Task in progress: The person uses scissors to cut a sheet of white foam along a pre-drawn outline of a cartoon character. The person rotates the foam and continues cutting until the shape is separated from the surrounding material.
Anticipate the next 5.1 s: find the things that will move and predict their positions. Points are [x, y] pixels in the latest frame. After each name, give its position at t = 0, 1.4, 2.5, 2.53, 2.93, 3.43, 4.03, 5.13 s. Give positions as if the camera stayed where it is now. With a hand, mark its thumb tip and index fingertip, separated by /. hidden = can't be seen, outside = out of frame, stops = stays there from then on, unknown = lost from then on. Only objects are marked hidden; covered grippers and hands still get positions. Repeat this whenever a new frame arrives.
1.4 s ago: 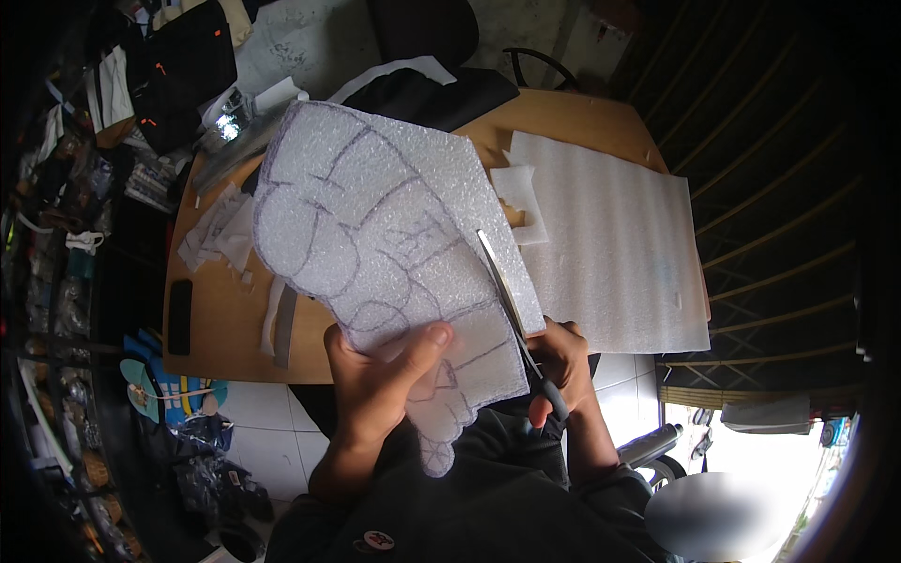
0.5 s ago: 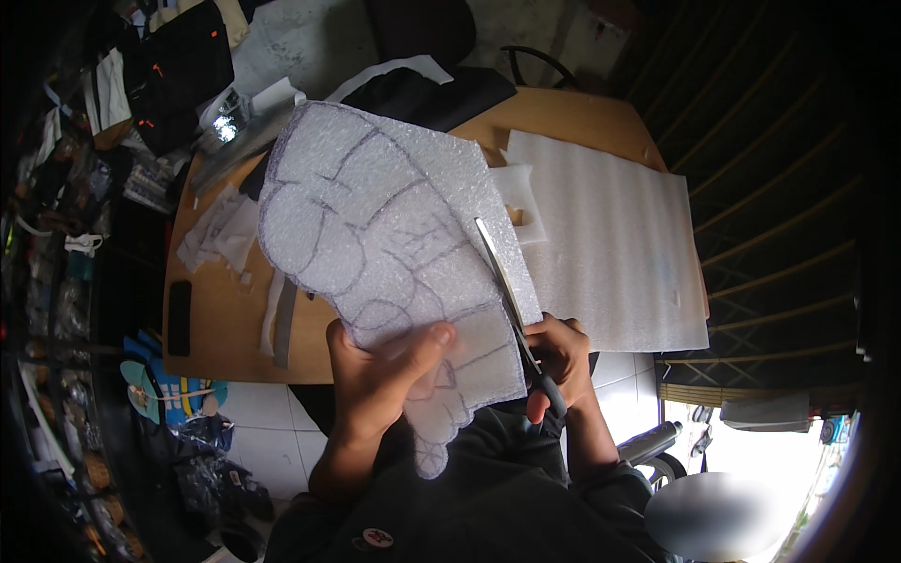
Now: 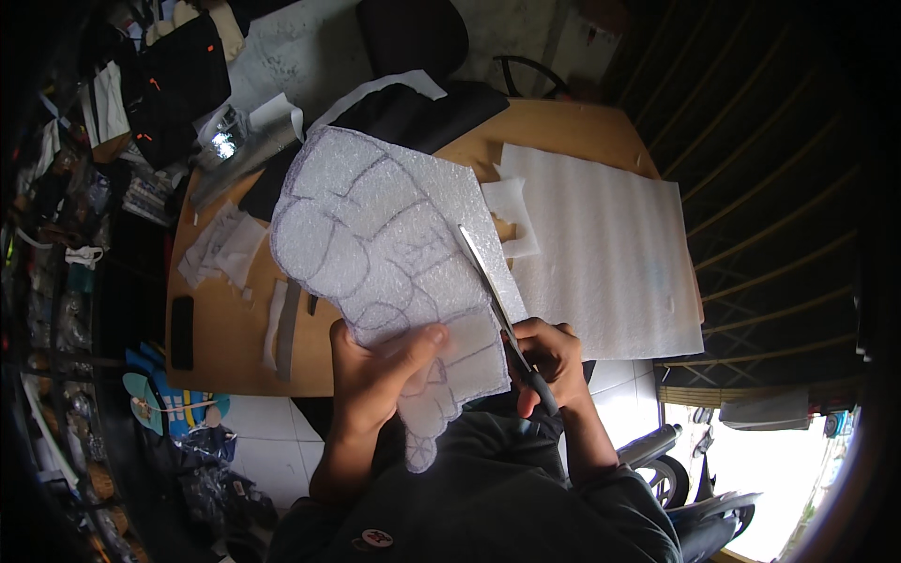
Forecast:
white foam piece with cartoon outline: [394, 274] [393, 288] [413, 302] [413, 299] [414, 297] [415, 298] [422, 305] hidden
black-handled scissors: [507, 329] [492, 341] [504, 348] [505, 345] [508, 339] [507, 335] [507, 329] [510, 326]
left hand: [437, 331]/[428, 308] [428, 317]/[394, 253] [446, 329]/[410, 263] [447, 327]/[412, 262] [451, 327]/[422, 262] stops

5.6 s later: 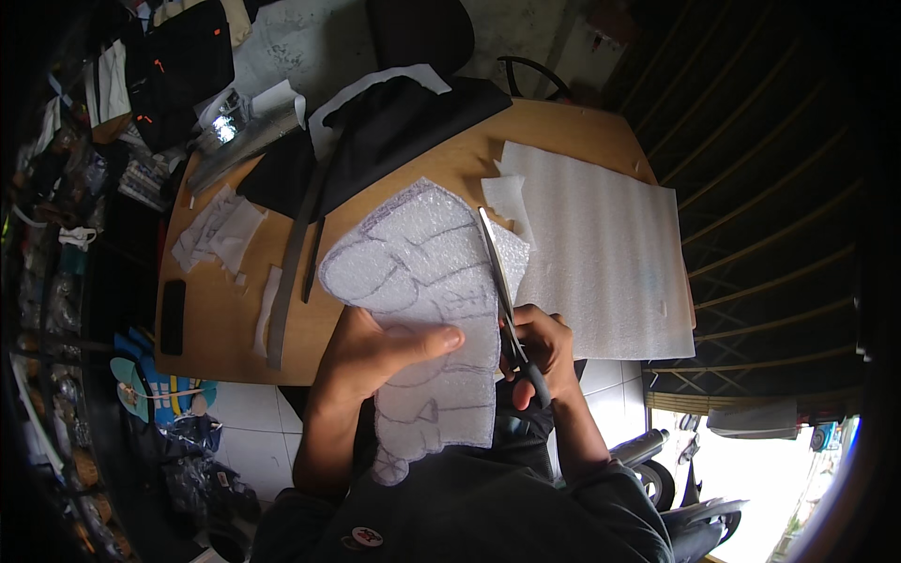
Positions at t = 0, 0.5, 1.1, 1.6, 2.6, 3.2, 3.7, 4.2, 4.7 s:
white foam piece with cartoon outline: [424, 307] [433, 311] [427, 316] [415, 328] [424, 353] [426, 360] [421, 369] [414, 374] [419, 367]
black-handled scissors: [507, 317] [511, 316] [505, 316] [480, 326] [489, 330] [495, 325] [496, 321] stops
left hand: [457, 340]/[437, 268] [467, 337]/[453, 279] [460, 347]/[440, 272] [399, 287]/[377, 256] [421, 302]/[402, 274] [432, 313]/[414, 271] [434, 322]/[416, 275] [434, 320]/[411, 261] [435, 307]/[409, 252]
right hand: [503, 413]/[497, 325] [510, 415]/[491, 320] [499, 411]/[496, 325] [486, 416]/[478, 337] [491, 426]/[480, 337] [490, 426]/[485, 334] [495, 420]/[492, 333] [503, 420]/[494, 329] [503, 415]/[494, 332]

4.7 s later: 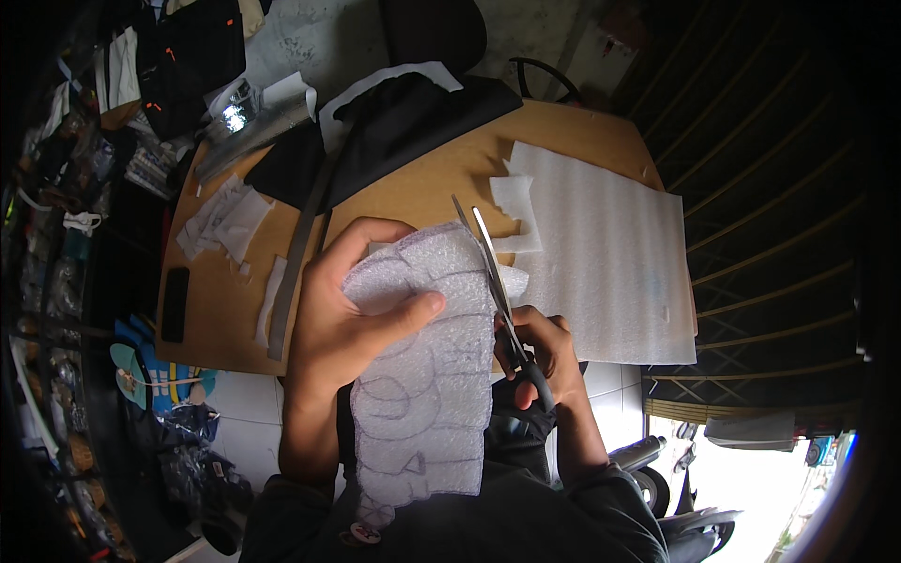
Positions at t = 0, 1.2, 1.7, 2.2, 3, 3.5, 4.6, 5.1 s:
white foam piece with cartoon outline: [424, 360] [404, 288] [401, 251] [380, 237] [355, 257] [421, 251] [386, 133] [437, 142]
black-handled scissors: [504, 312] [523, 265] [514, 260] [518, 238] [506, 242] [527, 263] [485, 352] [466, 336]
left hand: [442, 300]/[418, 244] [365, 232]/[356, 212] [342, 246]/[327, 228] [372, 262]/[372, 256] [336, 260]/[338, 239] [431, 284]/[441, 272] [394, 266]/[371, 216] [419, 279]/[395, 239]
right hand: [505, 413]/[498, 329] [523, 325]/[509, 285] [495, 298]/[501, 277] [496, 275]/[504, 253] [484, 297]/[493, 264] [480, 278]/[503, 260] [498, 441]/[473, 365] [475, 434]/[459, 358]

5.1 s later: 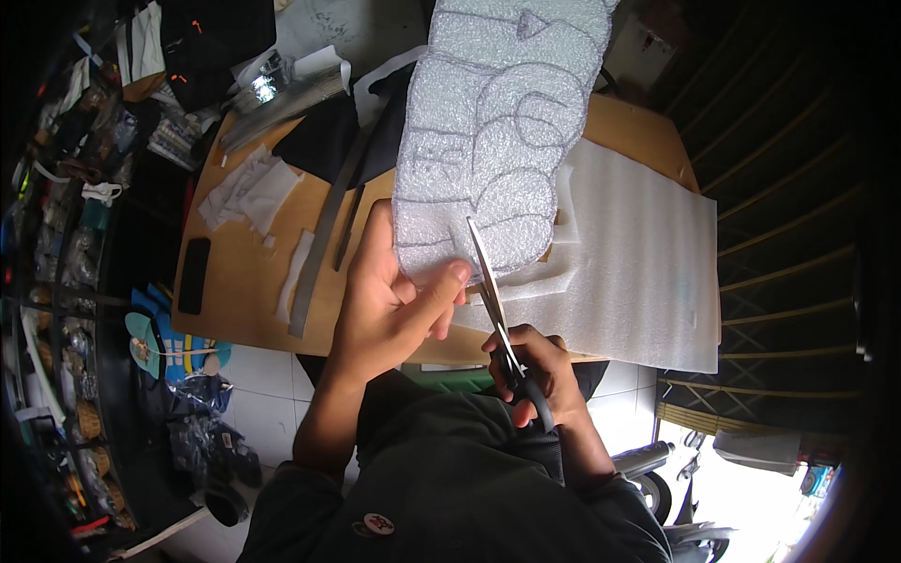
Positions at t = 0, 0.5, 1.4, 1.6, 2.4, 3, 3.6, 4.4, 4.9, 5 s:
white foam piece with cartoon outline: [493, 120] [506, 126] [504, 128] [508, 128] [531, 190] [531, 198] [537, 209] [545, 200] [550, 179] [555, 181]
left hand: [464, 264]/[440, 220] [467, 268]/[442, 224] [463, 270]/[440, 223] [465, 269]/[442, 223] [423, 233]/[426, 189] [424, 216]/[430, 192] [426, 218]/[432, 190] [420, 224]/[427, 190] [415, 221]/[419, 186] [413, 220]/[419, 185]
right hand: [504, 430]/[491, 348] [508, 427]/[495, 346] [499, 425]/[493, 343] [494, 419]/[495, 338] [531, 430]/[509, 357] [532, 429]/[506, 357] [521, 426]/[505, 355] [519, 428]/[501, 353] [515, 426]/[498, 351] [510, 426]/[497, 350]

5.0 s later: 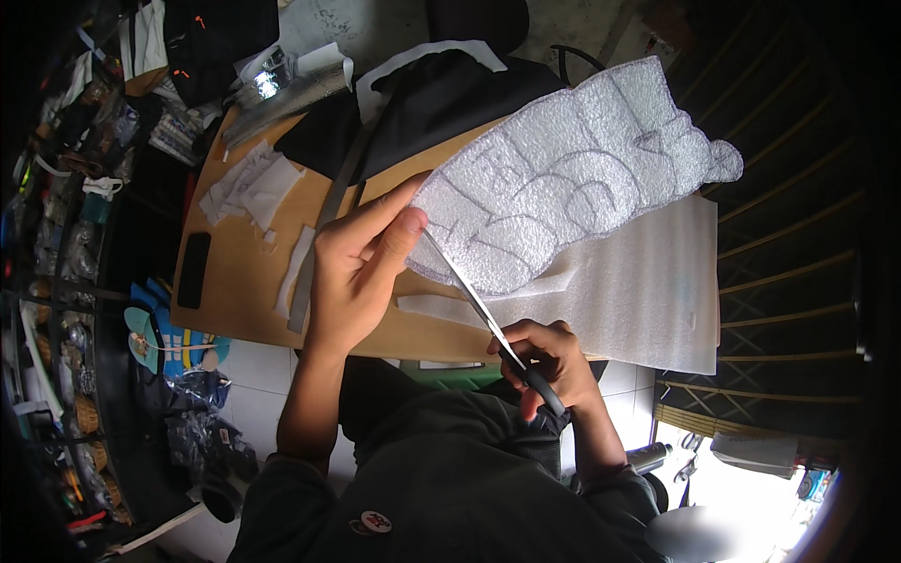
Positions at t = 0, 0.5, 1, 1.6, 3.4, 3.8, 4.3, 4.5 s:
white foam piece with cartoon outline: [556, 179] [560, 179] [560, 187] [521, 146] [338, 229] [334, 229] [325, 237] [326, 236]
black-handled scissors: [497, 331] [495, 333] [492, 325] [545, 294] [502, 335] [499, 329] stops
left hand: [414, 215]/[421, 181] [413, 213]/[429, 175] [423, 218]/[440, 179] [381, 179]/[400, 172] [467, 289]/[460, 265] [476, 276]/[468, 263] stops
right hand: [509, 424]/[497, 347] [501, 419]/[494, 346] [497, 416]/[488, 342] [527, 365]/[522, 310] [482, 432]/[485, 343] stops

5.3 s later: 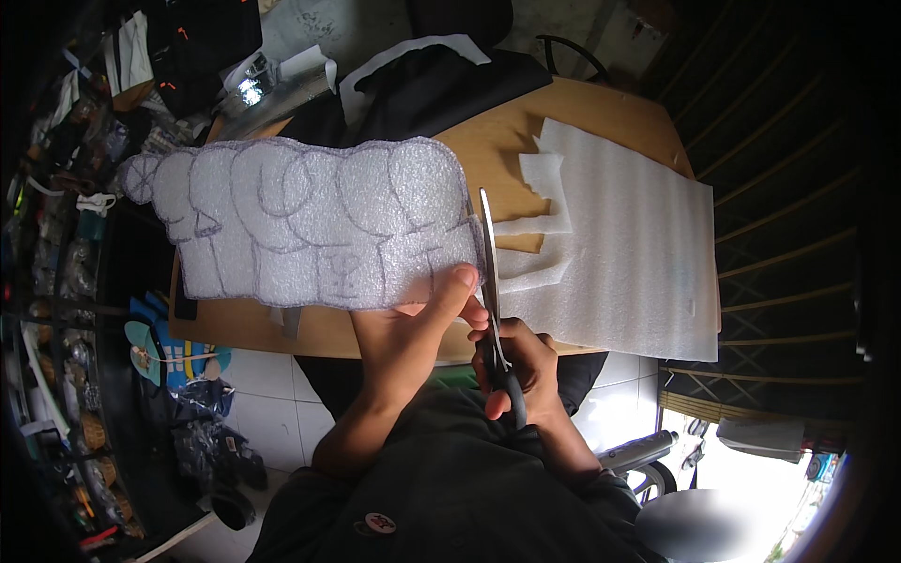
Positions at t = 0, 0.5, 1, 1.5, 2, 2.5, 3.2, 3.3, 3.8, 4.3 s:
white foam piece with cartoon outline: [313, 225] [312, 222] [327, 207] [321, 218] [256, 229] [404, 139] [393, 150] [396, 147] [381, 154] [363, 187]
black-handled scissors: [494, 320] [502, 309] [507, 303] [503, 303] [515, 311] [499, 318] [506, 315] [505, 315] [505, 311] [511, 307]
left hand: [462, 272]/[458, 262] [459, 273]/[455, 264] [472, 279]/[460, 258] [471, 278]/[461, 263] [413, 280]/[426, 272] [471, 280]/[471, 284] [486, 277]/[485, 288] [484, 275]/[482, 280] [488, 272]/[483, 278] [496, 286]/[475, 255]
right hand: [486, 418]/[478, 335] [489, 406]/[485, 330] [495, 410]/[494, 329] [487, 408]/[485, 326] [513, 419]/[503, 328] [481, 423]/[486, 326] [490, 427]/[486, 329] [489, 426]/[485, 329] [480, 425]/[481, 326] [472, 431]/[483, 323]

